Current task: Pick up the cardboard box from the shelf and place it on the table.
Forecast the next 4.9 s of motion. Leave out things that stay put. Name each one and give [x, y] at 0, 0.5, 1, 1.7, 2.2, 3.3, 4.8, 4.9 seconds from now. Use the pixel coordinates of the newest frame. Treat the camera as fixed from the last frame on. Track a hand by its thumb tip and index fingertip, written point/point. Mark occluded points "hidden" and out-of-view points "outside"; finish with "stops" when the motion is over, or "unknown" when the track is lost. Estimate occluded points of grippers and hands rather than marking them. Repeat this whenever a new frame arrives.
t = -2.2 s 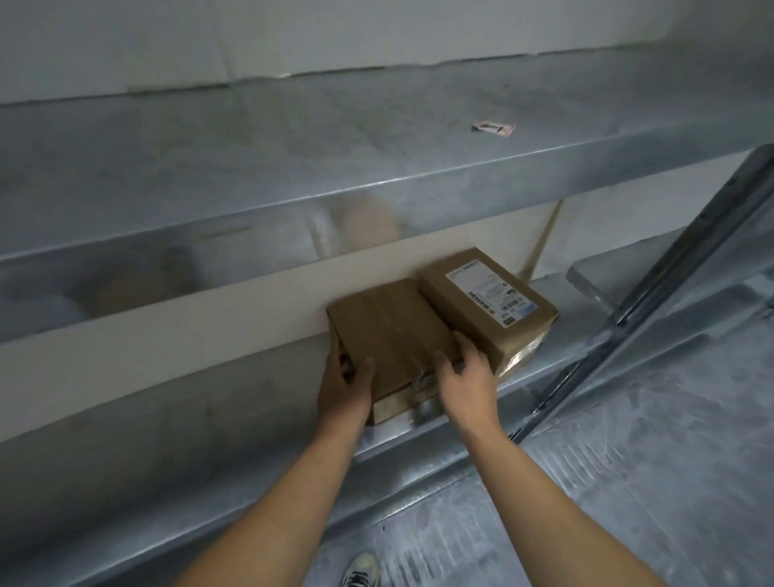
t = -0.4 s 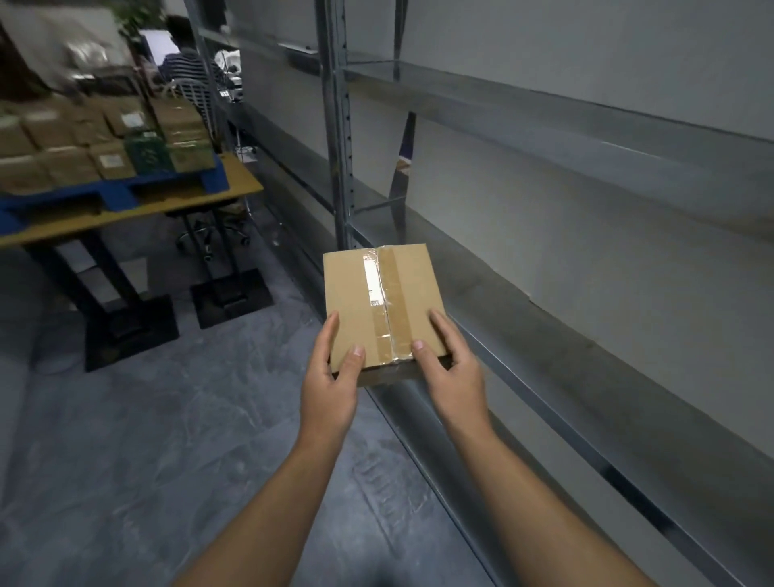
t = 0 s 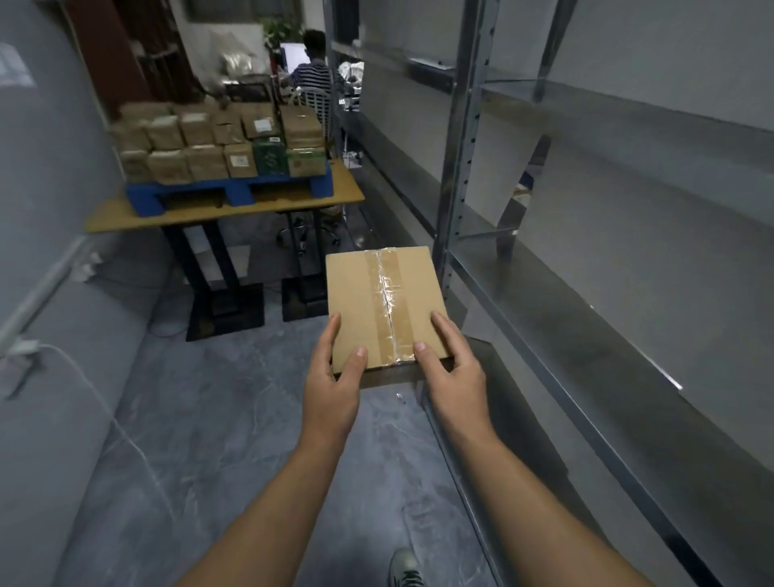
square taped cardboard box: [387, 311] [317, 221] [275, 186] [231, 156] [229, 130] [204, 86] [204, 99] [204, 100]
left hand: [359, 346]/[337, 311] [303, 248]/[275, 228] [262, 207]/[235, 188] [218, 167]/[199, 155] [219, 144]/[203, 127] [190, 94]/[180, 85] [186, 97]/[184, 104] [187, 99]/[184, 106]
right hand: [417, 342]/[432, 307] [344, 237]/[351, 213] [296, 201]/[304, 182] [251, 169]/[258, 156] [246, 140]/[250, 128] [221, 95]/[225, 83] [240, 116]/[255, 109] [240, 116]/[255, 109]

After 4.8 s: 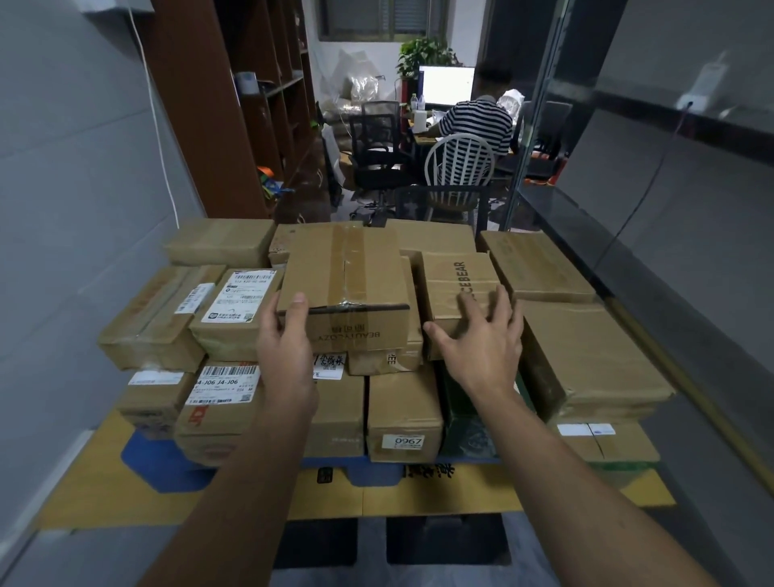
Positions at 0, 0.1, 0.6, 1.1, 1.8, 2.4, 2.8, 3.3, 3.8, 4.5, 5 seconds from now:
square taped cardboard box: [346, 282] [346, 281] [351, 283] [358, 273] [459, 295] [472, 337] [469, 336] [465, 321] [459, 301] [481, 306] hidden
CECEBEAR cardboard box: [460, 288] [459, 287] [455, 283] [480, 270] [605, 265] [619, 283] [614, 287] [607, 285] [605, 284] [639, 279] [496, 326]
left hand: [301, 293]/[291, 290] [302, 293]/[292, 292] [307, 300]/[292, 290] [305, 305]/[286, 289] [424, 323]/[406, 308] [483, 351]/[436, 342] [485, 372]/[440, 347] [502, 361]/[476, 330] [492, 329]/[466, 299] [530, 323]/[494, 285] [391, 312]/[352, 274]
right hand: [428, 322]/[464, 292] [427, 321]/[463, 291] [421, 310]/[457, 285] [445, 302]/[482, 273] [584, 292]/[619, 264] [610, 318]/[634, 283] [605, 322]/[628, 286] [597, 318]/[619, 284] [595, 317]/[618, 284] [636, 333]/[662, 289] [522, 401]/[533, 325]

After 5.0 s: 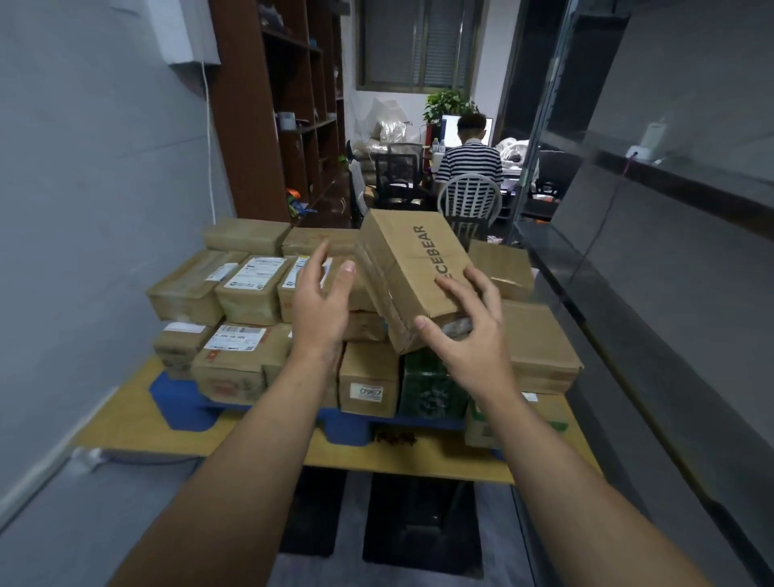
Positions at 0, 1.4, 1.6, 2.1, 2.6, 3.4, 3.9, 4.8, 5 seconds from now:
CECEBEAR cardboard box: [414, 275] [228, 320] [233, 319] [227, 319] [198, 315] hidden hidden hidden hidden
left hand: [347, 262]/[327, 239] [175, 325]/[166, 327] [189, 333]/[175, 323] [182, 335]/[169, 320] [203, 319]/[199, 291] outside unknown
right hand: [419, 317]/[436, 275] [240, 321]/[273, 290] [255, 322]/[286, 298] [263, 323]/[285, 302] [287, 336]/[304, 318] outside unknown

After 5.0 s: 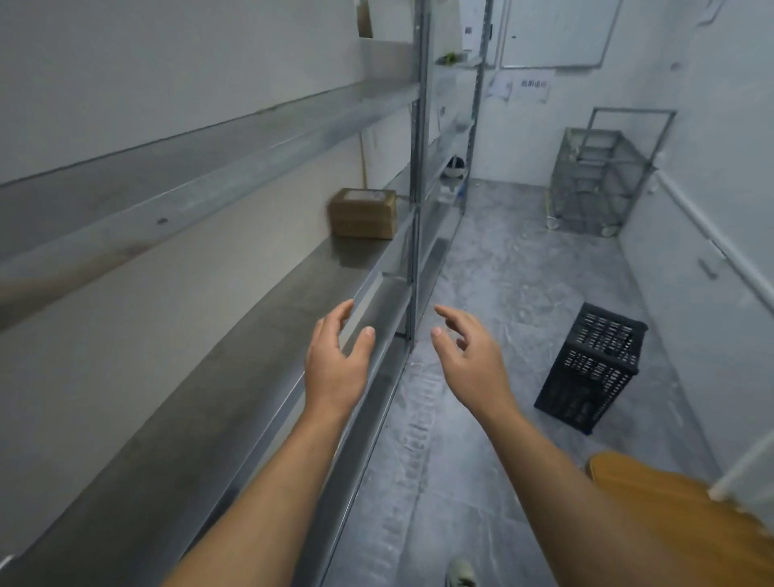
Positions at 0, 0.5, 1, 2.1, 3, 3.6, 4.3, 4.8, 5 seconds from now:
cardboard box with white and blue label: [363, 213] [363, 213] [363, 213] [353, 229] outside hidden hidden hidden hidden
left hand: [367, 329]/[353, 301] [405, 237]/[394, 221] [366, 205]/[351, 198] [348, 216]/[330, 219] outside unknown
right hand: [437, 328]/[434, 306] [447, 227]/[442, 216] [411, 204]/[409, 197] [380, 205]/[373, 199] [303, 470]/[230, 467] unknown

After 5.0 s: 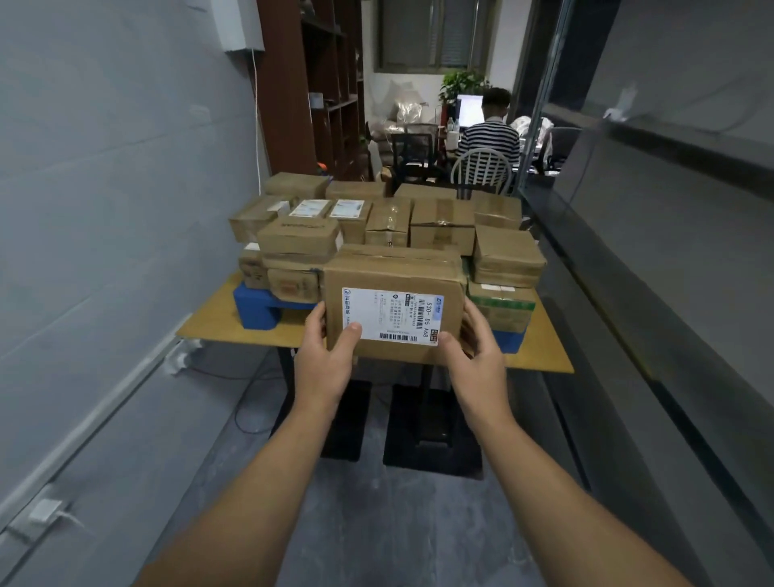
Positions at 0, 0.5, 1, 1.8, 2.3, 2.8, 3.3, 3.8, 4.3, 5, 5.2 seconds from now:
cardboard box with white and blue label: [393, 305] [379, 260] [381, 252] stops
left hand: [355, 320]/[332, 297] [357, 268]/[338, 256] [360, 258]/[345, 244] [356, 267]/[339, 245] [338, 229]/[322, 205] [304, 175]/[292, 157] [307, 153]/[300, 137] [299, 165]/[290, 157] [299, 178]/[289, 174] [311, 169]/[308, 160] [331, 159]/[330, 148]
right hand: [441, 332]/[462, 294] [414, 268]/[423, 243] [406, 257]/[419, 235] [397, 250]/[420, 232] [406, 226]/[421, 204] [351, 166]/[363, 149] [343, 154]/[354, 143] [352, 171]/[362, 166] [347, 188]/[358, 186] [349, 176]/[360, 174] [358, 167]/[367, 162]

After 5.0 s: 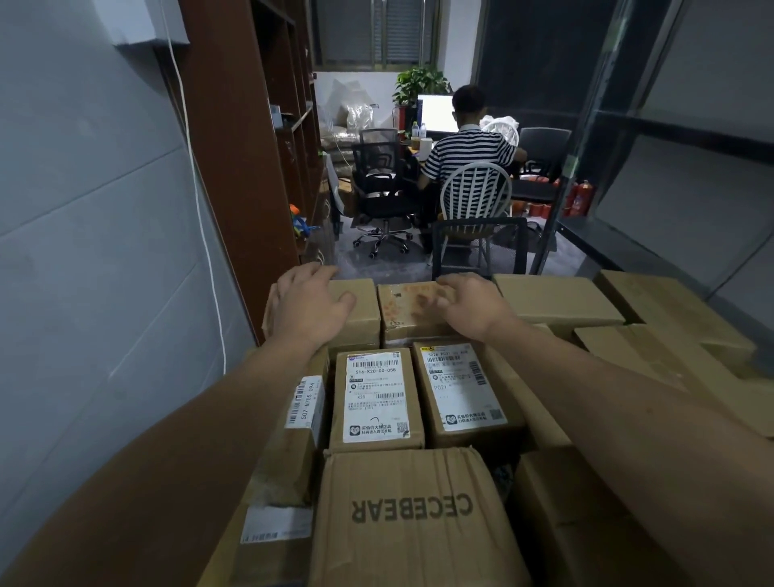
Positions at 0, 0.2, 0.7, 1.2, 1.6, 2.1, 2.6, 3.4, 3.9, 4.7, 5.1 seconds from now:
square taped cardboard box: [659, 361] [659, 361] [659, 361] [659, 361] [659, 361] [659, 361] [659, 361] [659, 361] [659, 361] [658, 404] [655, 395]
cardboard box with green print: [671, 312] [671, 312] [671, 312] [671, 312] [672, 318] [653, 313] [663, 317] [675, 317] [701, 319] [710, 315] [710, 315]
left hand: [350, 290]/[335, 265] [401, 272]/[385, 243] [573, 259]/[544, 230] [586, 280]/[554, 256] [562, 297]/[533, 277] [560, 303]/[528, 286] [567, 307]/[535, 291] [572, 305]/[545, 290] [618, 319]/[598, 302] [612, 348]/[583, 325] [611, 345]/[581, 317]
right hand: [430, 296]/[438, 279] [454, 281]/[457, 261] [613, 255]/[608, 232] [680, 285]/[677, 268] [656, 314]/[658, 299] [648, 325]/[640, 302] [656, 330]/[647, 308] [669, 330]/[659, 311] [692, 338]/[675, 317] [683, 333]/[665, 328] [676, 332]/[655, 324]

